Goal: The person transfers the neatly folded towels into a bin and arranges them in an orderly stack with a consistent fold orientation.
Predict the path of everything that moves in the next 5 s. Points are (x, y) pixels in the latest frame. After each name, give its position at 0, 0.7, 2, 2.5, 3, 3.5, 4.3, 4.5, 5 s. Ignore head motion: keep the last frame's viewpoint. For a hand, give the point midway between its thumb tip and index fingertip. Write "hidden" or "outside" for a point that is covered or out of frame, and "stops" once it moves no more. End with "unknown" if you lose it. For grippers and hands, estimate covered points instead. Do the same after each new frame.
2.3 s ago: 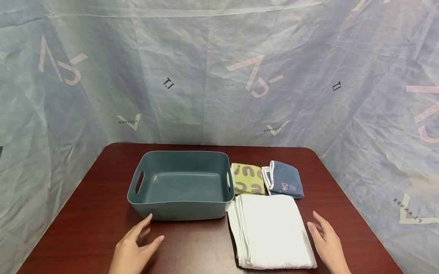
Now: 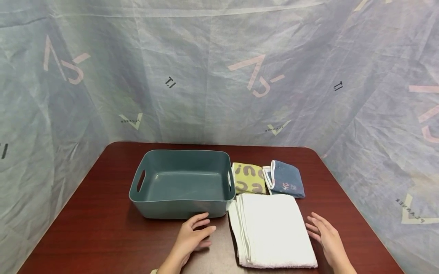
left hand: (212, 221) (227, 223) (244, 219) (246, 218) (248, 219) (250, 221) (251, 218) (250, 217) (251, 214)
right hand: (314, 215) (312, 215) (304, 220) (303, 221) (304, 224) (304, 223) (306, 221) (307, 220) (309, 219)

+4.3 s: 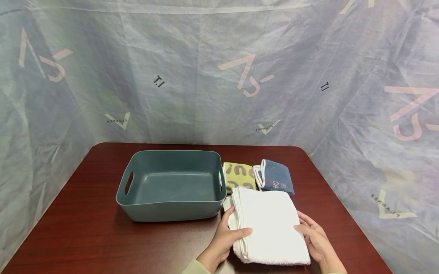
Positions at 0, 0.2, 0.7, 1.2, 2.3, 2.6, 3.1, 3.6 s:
white folded towel: (268, 226) (268, 225) (270, 223) (272, 220) (273, 214) (273, 212) (275, 208) (274, 201)
left hand: (243, 217) (243, 216) (243, 214) (244, 211) (245, 203) (245, 199) (244, 193) (242, 186)
right hand: (296, 219) (297, 218) (299, 216) (301, 214) (304, 208) (307, 206) (310, 204) (310, 198)

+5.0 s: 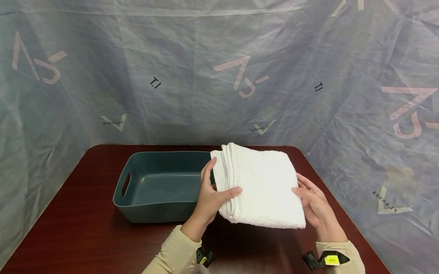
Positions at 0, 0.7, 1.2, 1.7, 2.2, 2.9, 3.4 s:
white folded towel: (259, 186) (253, 182) (246, 177) (238, 173) (229, 171) (216, 168) (209, 166)
left hand: (227, 171) (220, 166) (213, 164) (206, 161) (195, 161) (181, 157) (174, 155)
right hand: (294, 181) (288, 175) (281, 170) (274, 165) (264, 162) (251, 157) (245, 156)

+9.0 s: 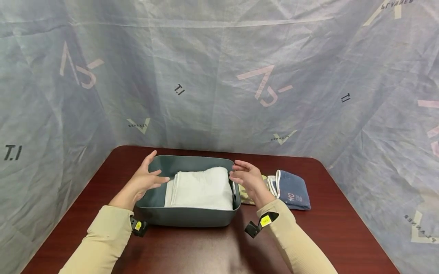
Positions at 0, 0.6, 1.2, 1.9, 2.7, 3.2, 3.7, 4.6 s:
left hand: (162, 165) (169, 165) (175, 166) (188, 164) (204, 162) (214, 162) (228, 166) (254, 172)
right hand: (235, 168) (239, 169) (244, 170) (254, 170) (261, 169) (266, 169) (270, 170) (278, 171)

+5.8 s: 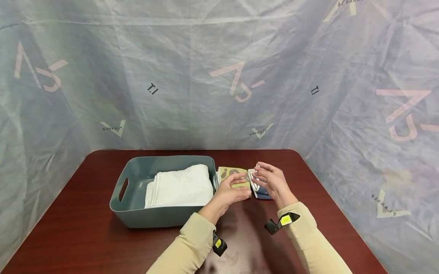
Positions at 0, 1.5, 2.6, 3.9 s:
left hand: (249, 183) (244, 192) (234, 188) (229, 185)
right hand: (258, 167) (259, 177) (257, 183) (255, 184)

